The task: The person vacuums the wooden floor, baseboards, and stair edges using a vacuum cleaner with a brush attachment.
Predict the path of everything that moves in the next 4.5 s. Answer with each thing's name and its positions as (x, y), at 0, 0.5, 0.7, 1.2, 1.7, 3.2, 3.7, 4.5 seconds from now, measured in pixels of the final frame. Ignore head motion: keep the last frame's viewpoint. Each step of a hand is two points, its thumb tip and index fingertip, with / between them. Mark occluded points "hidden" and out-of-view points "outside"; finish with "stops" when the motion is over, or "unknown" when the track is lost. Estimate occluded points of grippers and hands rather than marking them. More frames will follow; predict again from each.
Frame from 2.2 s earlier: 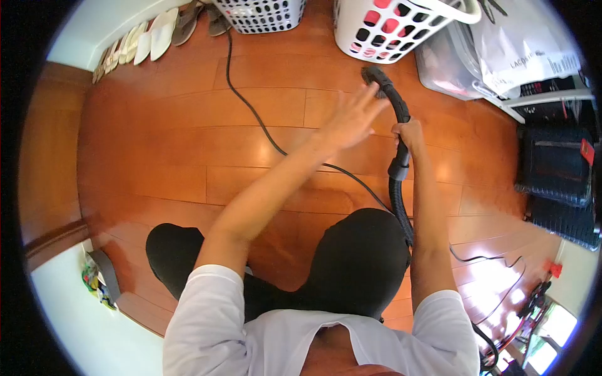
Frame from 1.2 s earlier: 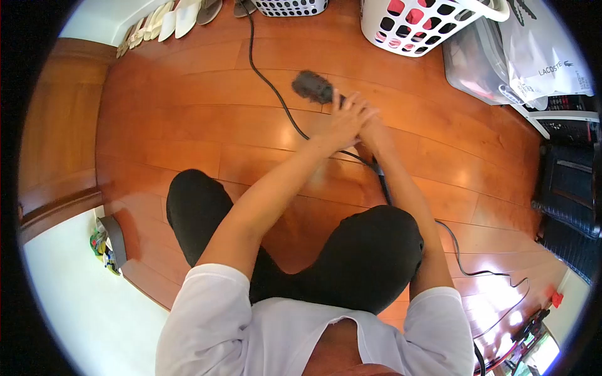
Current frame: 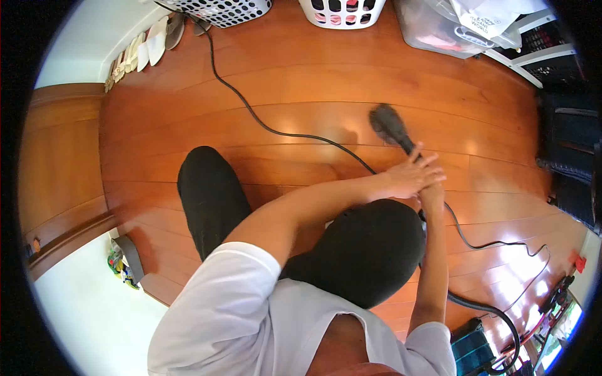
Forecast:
black vacuum hose wand with brush attachment: (409, 147) (368, 154) (328, 147) (429, 179) (408, 210) (465, 180) (459, 153) (325, 122)
left hand: (420, 194)/(443, 177) (384, 191)/(402, 173) (344, 177)/(359, 155) (361, 186)/(375, 170) (362, 196)/(370, 184) (356, 208)/(369, 195) (354, 204)/(364, 192) (329, 173)/(337, 160)
right hand: (416, 184)/(419, 180) (381, 187)/(390, 179) (347, 171)/(359, 164) (431, 213)/(435, 205) (402, 241)/(409, 233) (456, 203)/(462, 200) (449, 176)/(451, 178) (336, 153)/(342, 143)

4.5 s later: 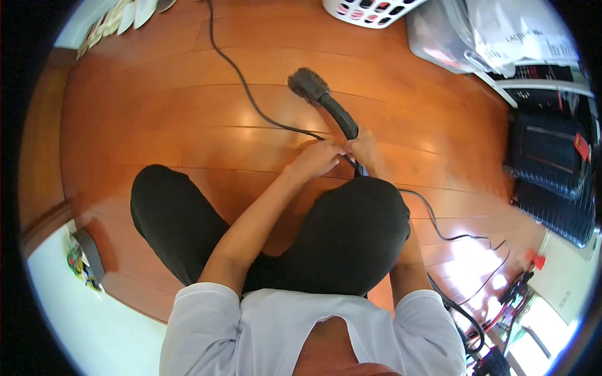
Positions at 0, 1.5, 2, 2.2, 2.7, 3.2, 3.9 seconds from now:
black vacuum hose wand with brush attachment: (337, 111) (260, 152) (271, 151) (202, 146) (144, 144) (177, 139) (179, 169)
left hand: (336, 163)/(344, 151) (257, 166)/(265, 147) (196, 158)/(201, 128) (194, 168)/(188, 130) (145, 141)/(147, 136) (187, 146)/(189, 146) (181, 176)/(181, 177)
right hand: (346, 143)/(350, 134) (280, 168)/(268, 145) (314, 170)/(302, 149) (227, 153)/(223, 136) (160, 156)/(160, 143) (202, 169)/(205, 159) (208, 191)/(207, 174)

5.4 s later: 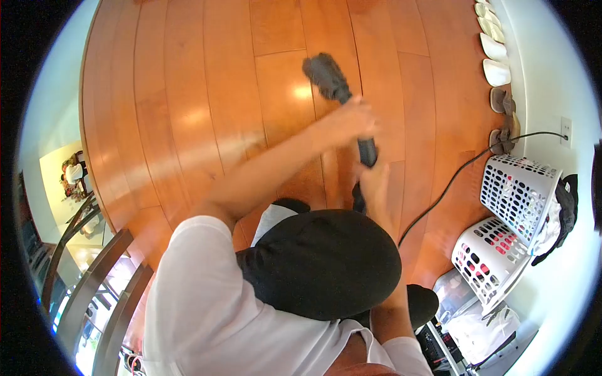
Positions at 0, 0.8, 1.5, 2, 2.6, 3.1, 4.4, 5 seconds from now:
black vacuum hose wand with brush attachment: (356, 118) (328, 141) (325, 107) (299, 164) (280, 91) (260, 165) (272, 103) (291, 188)
left hand: (364, 130)/(369, 132) (343, 164)/(349, 164) (351, 141)/(362, 127) (337, 188)/(321, 179) (322, 90)/(315, 88) (288, 168)/(275, 169) (313, 104)/(308, 100) (319, 218)/(313, 214)
right hand: (356, 163)/(365, 154) (335, 189)/(348, 178) (330, 148)/(337, 139) (315, 192)/(326, 173) (293, 140)/(301, 125) (284, 196)/(288, 176) (288, 144)/(300, 131) (327, 213)/(335, 200)

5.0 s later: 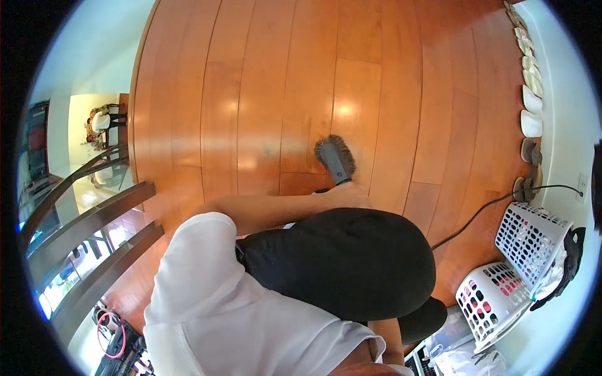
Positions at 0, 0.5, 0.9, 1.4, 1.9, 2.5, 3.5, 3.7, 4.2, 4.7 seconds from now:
black vacuum hose wand with brush attachment: (344, 182) (361, 163) (359, 190) (406, 122) (408, 185) (432, 192) (494, 156) (493, 176) (504, 177) (445, 281)
left hand: (365, 215)/(359, 211) (387, 182)/(374, 177) (373, 224)/(369, 216) (431, 138)/(420, 135) (390, 162)/(403, 144) (417, 173)/(441, 159) (438, 315)/(456, 301) (450, 300)/(462, 284) (465, 239)/(470, 228) (450, 254)/(452, 252)
right hand: (371, 213)/(380, 204) (369, 183)/(378, 174) (372, 216)/(381, 208) (403, 160)/(409, 154) (398, 214)/(409, 211) (421, 219)/(430, 216) (484, 169)/(481, 175) (482, 182)/(480, 184) (496, 187)/(493, 187) (430, 290)/(429, 287)

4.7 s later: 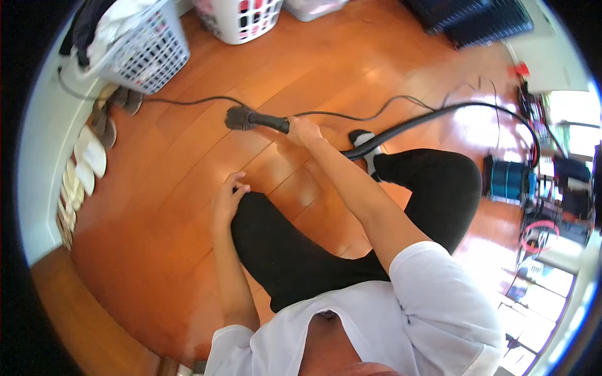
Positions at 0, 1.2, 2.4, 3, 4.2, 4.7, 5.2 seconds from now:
black vacuum hose wand with brush attachment: (269, 121) (407, 155) (524, 250) hidden (592, 167) (589, 184) hidden
left hand: (247, 187)/(243, 176) (307, 168)/(302, 163) (521, 300)/(515, 280) (592, 210)/(587, 193) (588, 178)/(586, 174) (584, 193)/(582, 193) unknown
right hand: (288, 132)/(289, 127) (410, 175)/(412, 171) (522, 262)/(521, 257) unknown

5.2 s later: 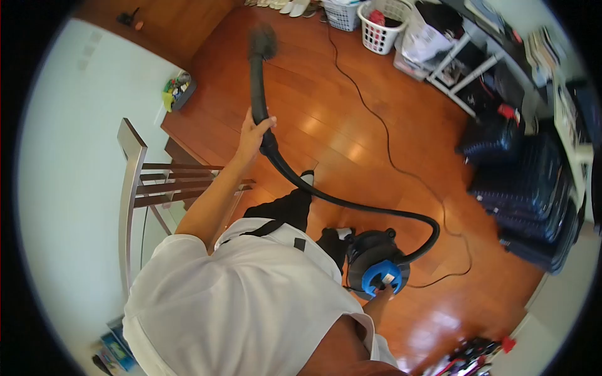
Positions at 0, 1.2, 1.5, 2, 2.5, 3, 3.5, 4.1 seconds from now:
black vacuum hose wand with brush attachment: (258, 89) (129, 31) (118, 49) (116, 59) (127, 57) (133, 55) (159, 36) (179, 20)
blue and black canister vacuum cleaner: (378, 266) (322, 75) (303, 48) (256, 37) (239, 43) stops
left hand: (274, 117)/(267, 109) (138, 30)/(135, 33) (126, 47)/(123, 50) (127, 55)/(123, 59) (138, 50)/(134, 55) (144, 48)/(140, 52) (161, 34)/(158, 40) (157, 54)/(160, 55)
right hand: (385, 282)/(388, 282) (308, 47)/(318, 48) (287, 26)/(297, 24) (243, 20)/(247, 18) (229, 30)/(232, 29) (226, 32)/(232, 30) (162, 33)/(165, 35) (178, 23)/(183, 18)

